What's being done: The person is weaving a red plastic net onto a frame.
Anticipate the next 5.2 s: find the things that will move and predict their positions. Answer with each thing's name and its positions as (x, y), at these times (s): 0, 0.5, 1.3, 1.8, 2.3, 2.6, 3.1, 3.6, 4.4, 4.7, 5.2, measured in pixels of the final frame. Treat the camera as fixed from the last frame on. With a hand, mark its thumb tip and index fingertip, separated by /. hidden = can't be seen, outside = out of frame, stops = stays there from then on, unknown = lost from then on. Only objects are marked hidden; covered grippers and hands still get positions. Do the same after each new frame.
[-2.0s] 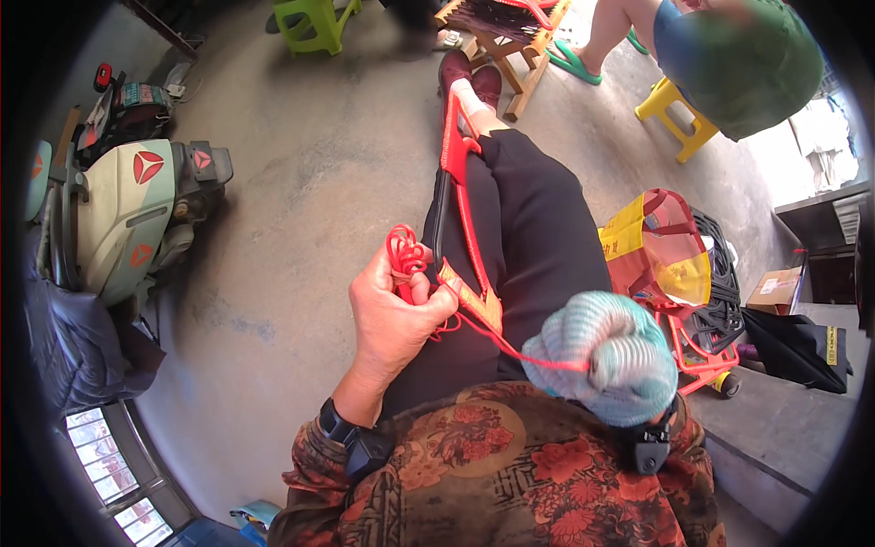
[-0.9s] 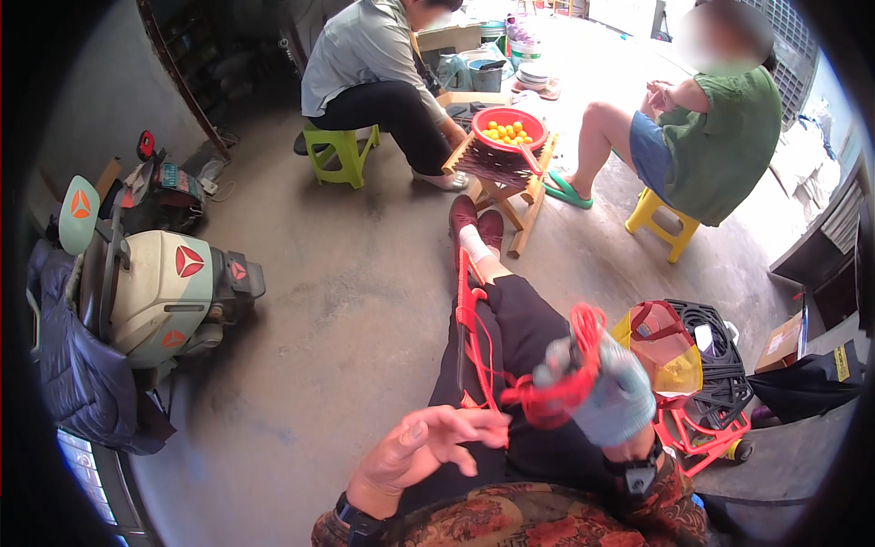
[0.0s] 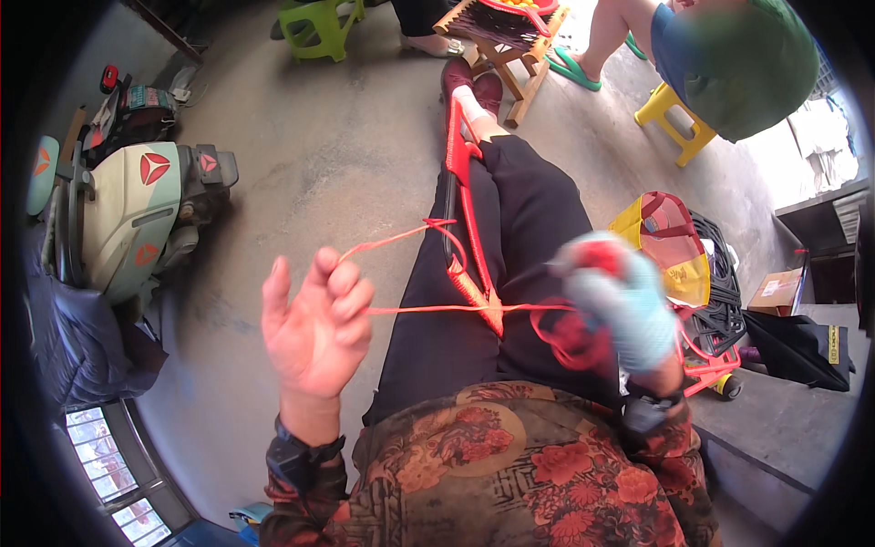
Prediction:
bundle of red plastic cord: (591, 287) (472, 283) (469, 238) (175, 381) (380, 266) (407, 258) (443, 240) (622, 425) (470, 282) (530, 220) (379, 237)
left hand: (275, 263)/(319, 258) (305, 394)/(326, 395) (455, 261)/(459, 233) (92, 316)/(96, 340) (424, 282)/(418, 252) (456, 281)/(437, 247) (447, 277)/(449, 257) (283, 236)/(385, 220) (327, 426)/(341, 423) (340, 250)/(353, 193) (357, 221)/(382, 211)
right hand: (573, 277)/(566, 268) (451, 303)/(481, 286) (462, 244)/(467, 217) (410, 280)/(409, 252) (650, 349)/(586, 356) (647, 414)/(616, 412) (461, 258)/(462, 245) (683, 419)/(621, 407) (450, 302)/(472, 279) (533, 207)/(540, 192) (488, 212)/(506, 166)

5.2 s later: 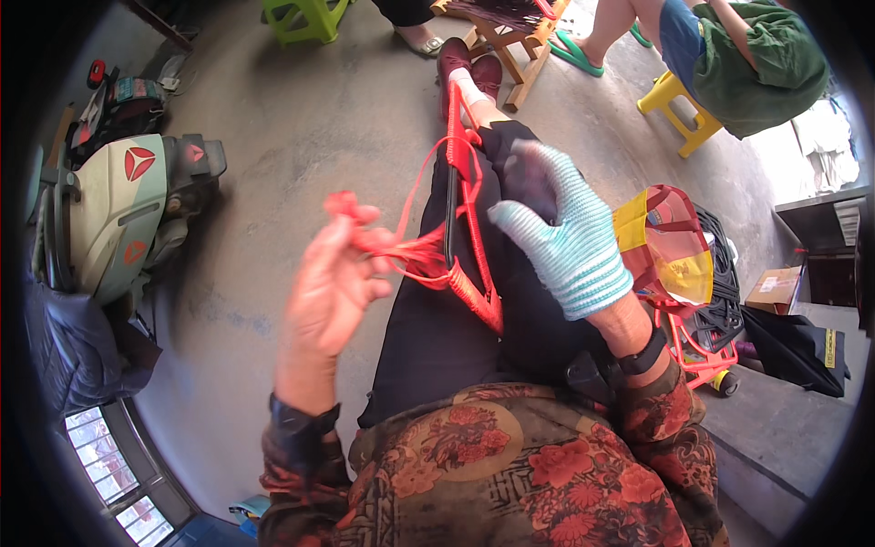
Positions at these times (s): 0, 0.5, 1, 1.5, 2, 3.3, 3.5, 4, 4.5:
bundle of red plastic cord: (372, 235) (219, 266) (387, 264) (432, 264) (466, 216) (700, 507) (680, 269) (457, 284) (467, 354)
hanger frame wrapped in red cord: (465, 205) (465, 205) (465, 205) (465, 205) (465, 205) (465, 205) (465, 205) (454, 202) (460, 227)
left hand: (347, 219)/(374, 206) (194, 234)/(228, 205) (432, 278)/(415, 227) (437, 259)/(439, 235) (373, 237)/(467, 248) (322, 201)/(468, 220) (292, 225)/(354, 226) (358, 356)/(366, 362) (387, 415)/(397, 419)
right hand: (493, 210)/(513, 158) (595, 242)/(558, 267) (691, 294)/(649, 282) (463, 232)/(465, 229) (664, 363)/(643, 337) (859, 317)/(859, 312) (669, 254)/(644, 228) (434, 301)/(462, 282) (465, 360)/(476, 339)

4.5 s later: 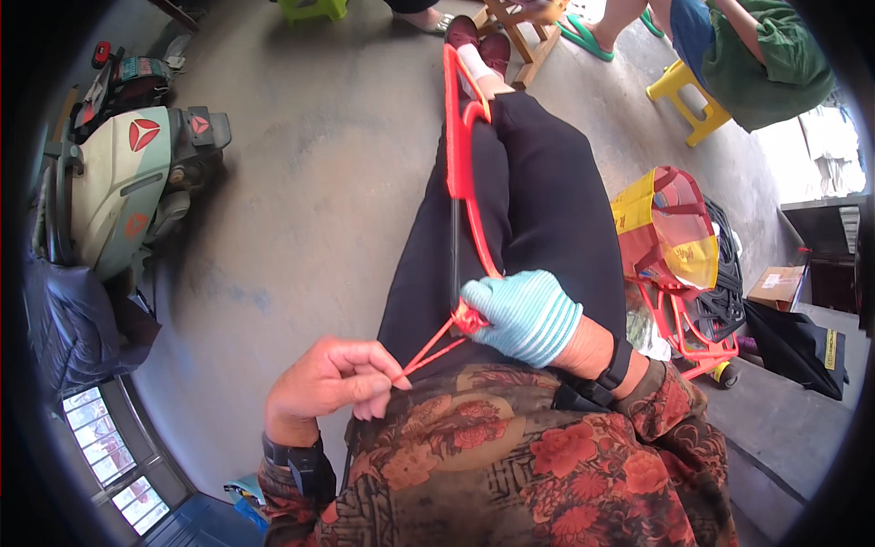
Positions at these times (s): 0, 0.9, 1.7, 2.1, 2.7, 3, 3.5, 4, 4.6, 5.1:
bundle of red plastic cord: (469, 319) (495, 245) (438, 242) (381, 255) (239, 285) (435, 272) (355, 217) (492, 222) (521, 278) (526, 286)
hanger frame wrapped in red cord: (466, 189) (465, 197) (460, 171) (456, 182) (428, 188) (460, 182) (465, 178) stops
left hand: (384, 380)/(394, 385) (461, 294)/(460, 248) (438, 248)/(445, 239) (363, 237)/(386, 235) (195, 251)/(230, 252) (475, 286)/(460, 267) (359, 232)/(364, 203) (418, 247)/(432, 236) (343, 254)/(395, 263) (399, 340)/(411, 356)
right hand: (467, 326)/(479, 304) (477, 255)/(486, 222) (459, 281)/(476, 263) (487, 287)/(499, 245) (508, 279)/(489, 275) (537, 307)/(523, 303) (531, 209)/(539, 169) (522, 215)/(517, 214) (514, 257)/(506, 261) (524, 218)/(520, 226)

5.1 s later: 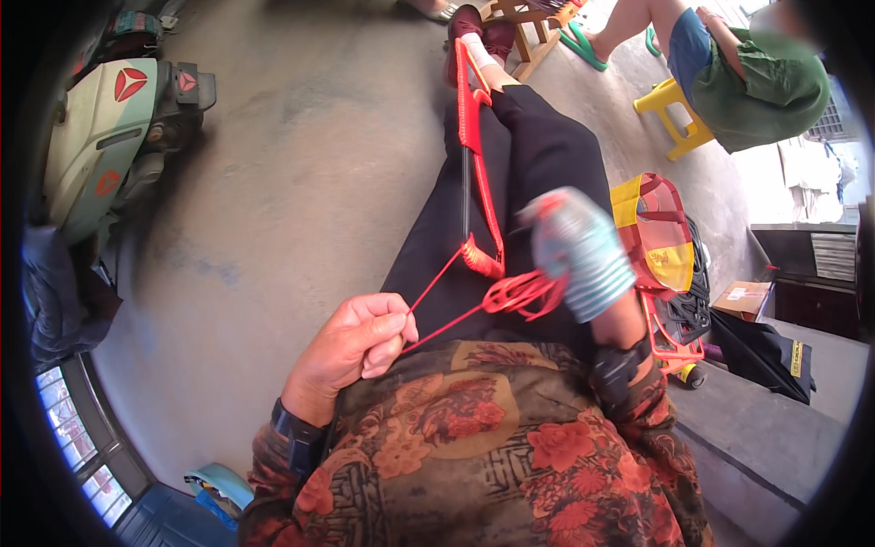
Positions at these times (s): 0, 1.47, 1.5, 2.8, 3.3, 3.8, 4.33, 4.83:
bundle of red plastic cord: (536, 267) (90, 282) (102, 263) (472, 210) (684, 453) (479, 255) (538, 176) (363, 208)
left hand: (398, 318)/(410, 336) (65, 236)/(63, 234) (61, 236)/(58, 220) (451, 233)/(457, 219) (321, 196)/(386, 208) (350, 353)/(359, 369) (441, 211)/(450, 173) (349, 194)/(373, 203)
right hand: (539, 200)/(529, 209) (455, 238)/(444, 205) (469, 230)/(455, 216) (492, 206)/(488, 204) (716, 439)/(674, 463) (453, 274)/(481, 250) (534, 187)/(541, 174) (474, 221)/(503, 140)

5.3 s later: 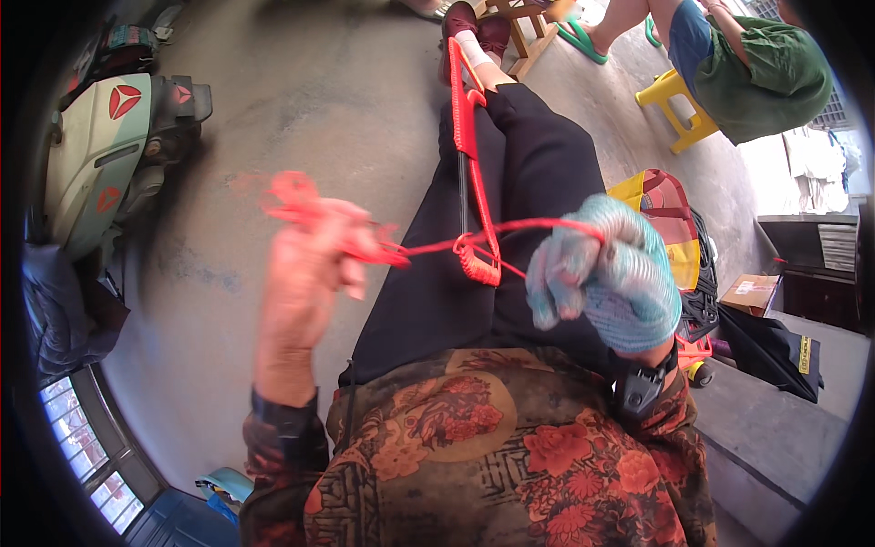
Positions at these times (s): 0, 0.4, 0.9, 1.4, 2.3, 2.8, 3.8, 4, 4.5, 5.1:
bundle of red plastic cord: (321, 219) (443, 242) (470, 222) (698, 380) (537, 213) (461, 224) (389, 248) (426, 261) (434, 257) (410, 245)
left hand: (336, 221)/(358, 212) (475, 269)/(455, 242) (435, 247)/(436, 239) (376, 213)/(473, 246) (328, 299)/(371, 291) (454, 241)/(458, 227) (399, 212)/(410, 220) (450, 247)/(454, 262) (458, 256)/(463, 227) (419, 232)/(411, 201)
right hand: (612, 258)/(572, 265) (611, 378)/(591, 369) (475, 234)/(476, 225) (780, 318)/(776, 335) (510, 214)/(521, 198) (480, 237)/(493, 185) (687, 402)/(629, 406) (651, 383)/(619, 360) (671, 351)/(636, 351) (708, 241)/(682, 211)

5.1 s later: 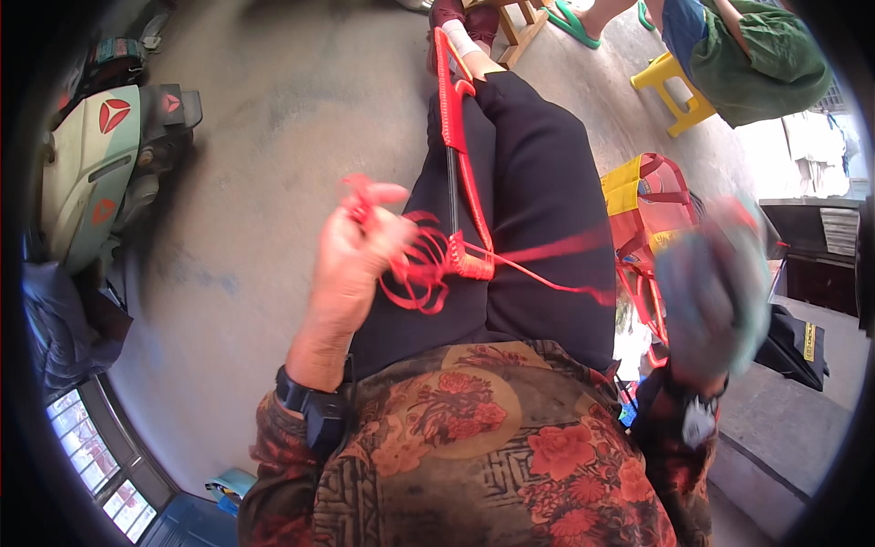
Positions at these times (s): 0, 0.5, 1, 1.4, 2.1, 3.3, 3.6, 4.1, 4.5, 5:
bundle of red plastic cord: (390, 243) (456, 214) (596, 296) (471, 259) (488, 189) (386, 227) (423, 230) (451, 222) (622, 215) (481, 256)
left hand: (404, 228)/(396, 197) (422, 217)/(431, 203) (243, 239)/(303, 234) (286, 383)/(310, 383) (436, 229)/(444, 200) (419, 250)/(416, 218) (458, 268)/(438, 222) (439, 255)/(442, 242) (354, 220)/(453, 266) (275, 282)/(321, 272)
right hand: (704, 231)/(675, 198) (482, 202)/(485, 196) (567, 310)/(544, 290) (446, 282)/(467, 252) (491, 219)/(495, 157) (591, 271)/(551, 272) (623, 325)/(594, 303) (462, 226)/(465, 223) (718, 186)/(673, 152) (452, 297)/(471, 243)

